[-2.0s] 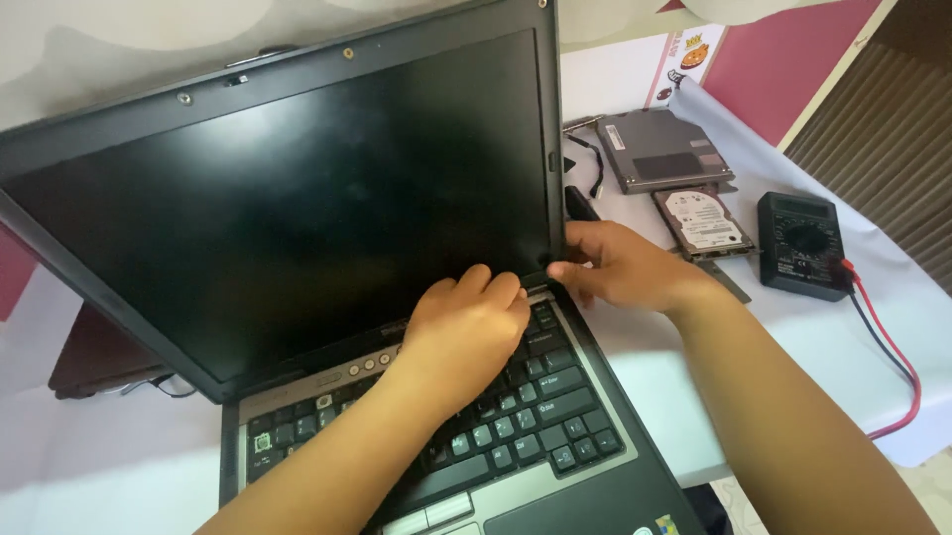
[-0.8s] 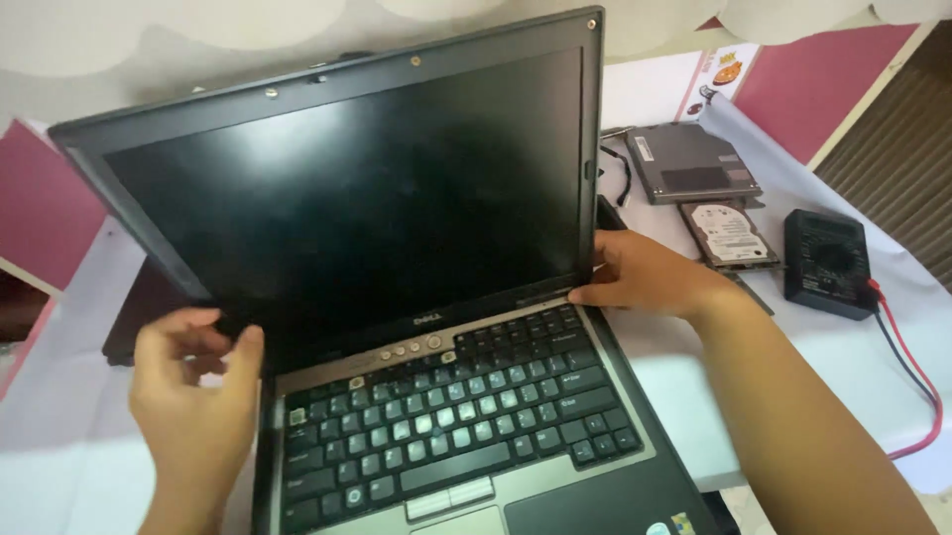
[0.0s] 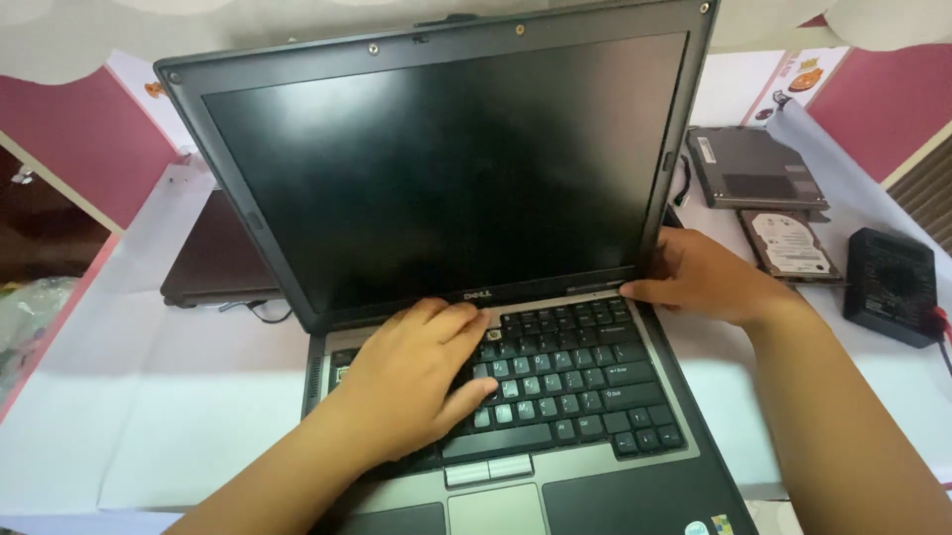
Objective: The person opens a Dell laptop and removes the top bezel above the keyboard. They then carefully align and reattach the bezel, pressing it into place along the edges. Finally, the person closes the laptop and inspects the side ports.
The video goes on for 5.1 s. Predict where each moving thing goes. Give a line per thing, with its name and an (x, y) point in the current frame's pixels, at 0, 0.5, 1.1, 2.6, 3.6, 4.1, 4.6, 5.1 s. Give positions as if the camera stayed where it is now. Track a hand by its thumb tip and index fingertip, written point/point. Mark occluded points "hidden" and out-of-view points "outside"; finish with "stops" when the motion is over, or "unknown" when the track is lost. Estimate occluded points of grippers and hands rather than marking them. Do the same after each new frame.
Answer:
left hand: (494, 383)/(486, 317) (523, 402)/(500, 320) (528, 400)/(498, 318) (579, 409)/(532, 312) (608, 372)/(593, 297) (601, 386)/(555, 317) (492, 409)/(459, 321) (480, 413)/(459, 330)
right hand: (626, 292)/(613, 268) (627, 291)/(616, 269) (607, 290)/(605, 265) (598, 291)/(601, 262) (634, 293)/(619, 275) (617, 335)/(590, 298) (580, 347)/(551, 304) (530, 362)/(514, 312)

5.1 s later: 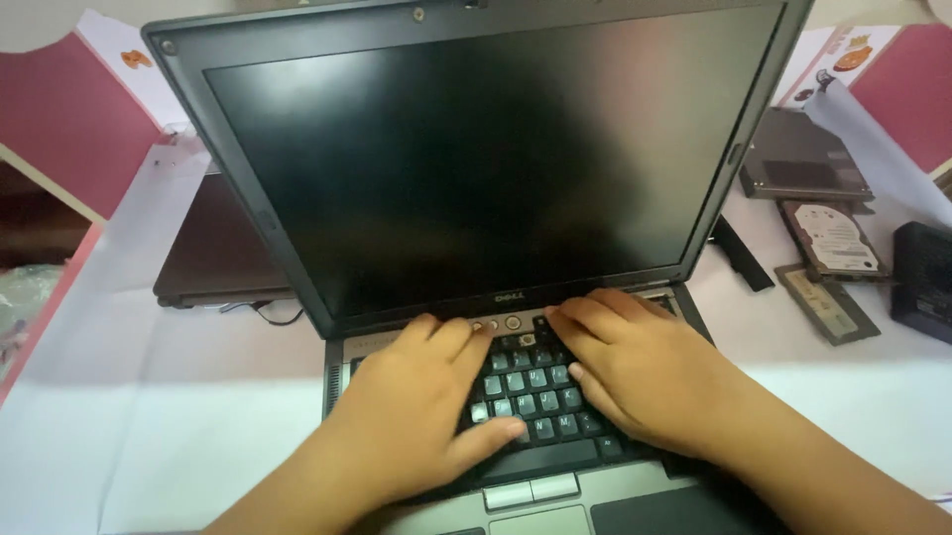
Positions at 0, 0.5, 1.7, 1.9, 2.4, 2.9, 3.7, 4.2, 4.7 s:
grey Dell laptop: (506, 290) (506, 288) (505, 289) (501, 288) (509, 286) (511, 281) (513, 289) (513, 318) (523, 349)
left hand: (523, 429)/(493, 334) (489, 436)/(451, 344) (482, 437)/(423, 350) (472, 437)/(420, 349) (604, 453)/(587, 353) (680, 430)/(645, 338) (680, 448)/(662, 351) (300, 277)/(214, 198) (309, 328)/(245, 303)
right hand: (573, 370)/(552, 314) (554, 388)/(514, 327) (497, 429)/(487, 323) (542, 421)/(517, 329) (660, 358)/(663, 289) (665, 355)/(661, 292) (704, 328)/(683, 291) (743, 185)/(780, 87) outside/(837, 120)

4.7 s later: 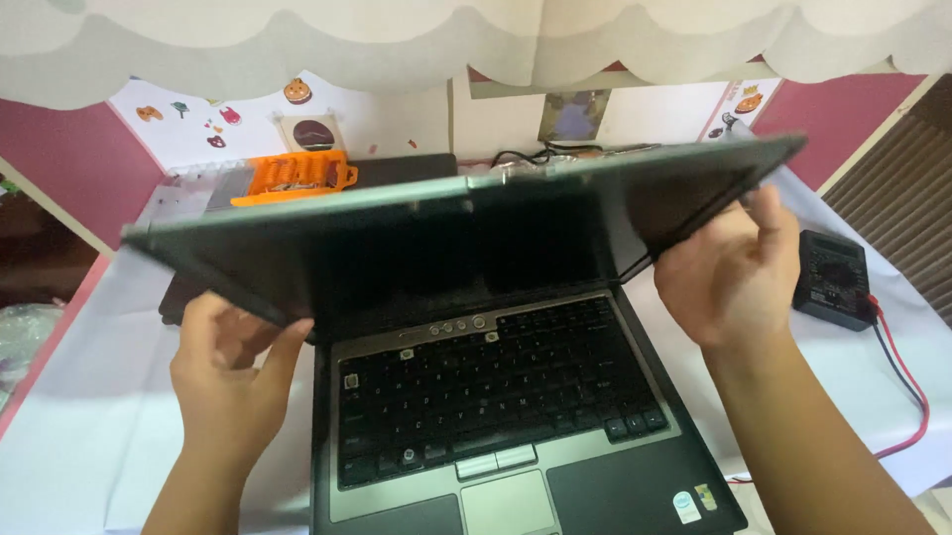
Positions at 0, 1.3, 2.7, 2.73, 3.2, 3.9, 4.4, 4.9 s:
grey Dell laptop: (476, 327) (504, 424) (461, 344) (450, 348) (429, 335) (470, 454) (498, 446) (534, 387)
left hand: (305, 328)/(252, 308) (344, 433)/(308, 374) (220, 356)/(140, 302) (219, 351)/(150, 307) (222, 318)/(152, 287) outside (305, 530)/(113, 483) (550, 427)/(489, 335)
right hand: (757, 179)/(678, 151) (688, 413)/(679, 399) (687, 314)/(735, 205) (702, 314)/(761, 190) (597, 263)/(647, 186) (726, 361)/(699, 286) (717, 433)/(784, 308) (675, 403)/(794, 324)

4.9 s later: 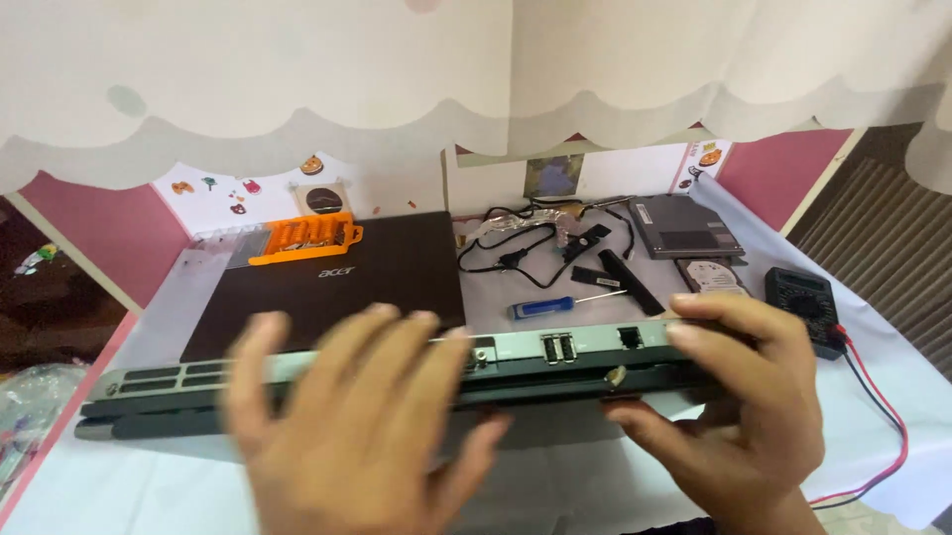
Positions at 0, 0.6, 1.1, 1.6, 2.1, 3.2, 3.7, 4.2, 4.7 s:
grey Dell laptop: (483, 389) (359, 380) (371, 338) (284, 341) (284, 343) (496, 341) (504, 329) (511, 327) (449, 352)
left hand: (488, 414)/(443, 345) (603, 338)/(615, 333) (591, 296)/(571, 295) (560, 392)/(603, 361) (577, 385)/(610, 369) (552, 353)/(486, 291) (573, 328)/(480, 282) (579, 316)/(483, 300) (508, 290)/(446, 223)
right hand: (610, 406)/(692, 331) (618, 366)/(650, 322) (600, 353)/(659, 304) (577, 412)/(663, 345) (581, 405)/(670, 381) (590, 346)/(669, 293) (572, 354)/(619, 271) (551, 383)/(625, 288) (585, 356)/(599, 304)

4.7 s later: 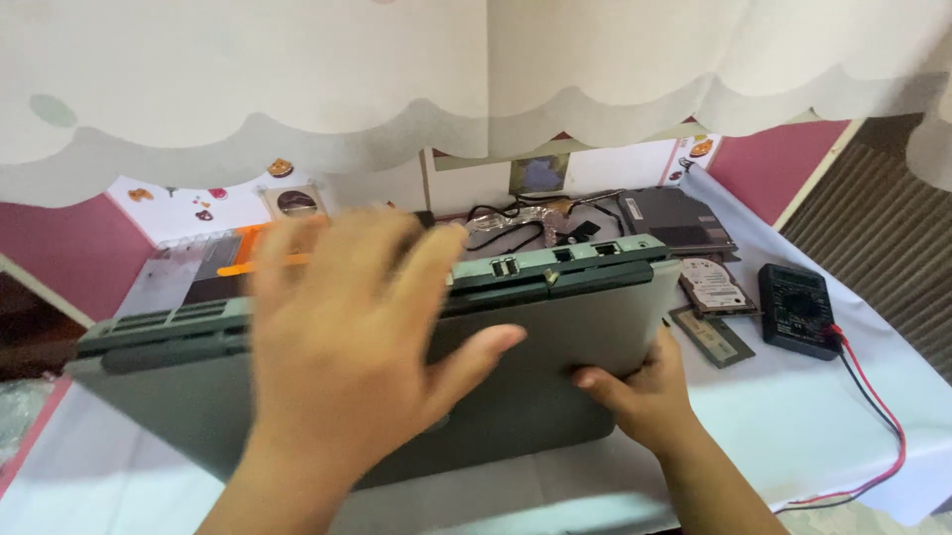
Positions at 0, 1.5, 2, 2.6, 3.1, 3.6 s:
grey Dell laptop: (439, 372) (463, 462) (467, 475) (448, 477) (402, 483) (410, 392)
left hand: (501, 327)/(429, 248) (290, 474)/(282, 451) outside/(295, 475) outside/(239, 485) outside/(260, 494) outside/(267, 495)
right hand: (585, 375)/(598, 314) (598, 402)/(608, 395) (621, 457)/(631, 403) outside (459, 400)/(522, 366) (388, 137)/(444, 143)

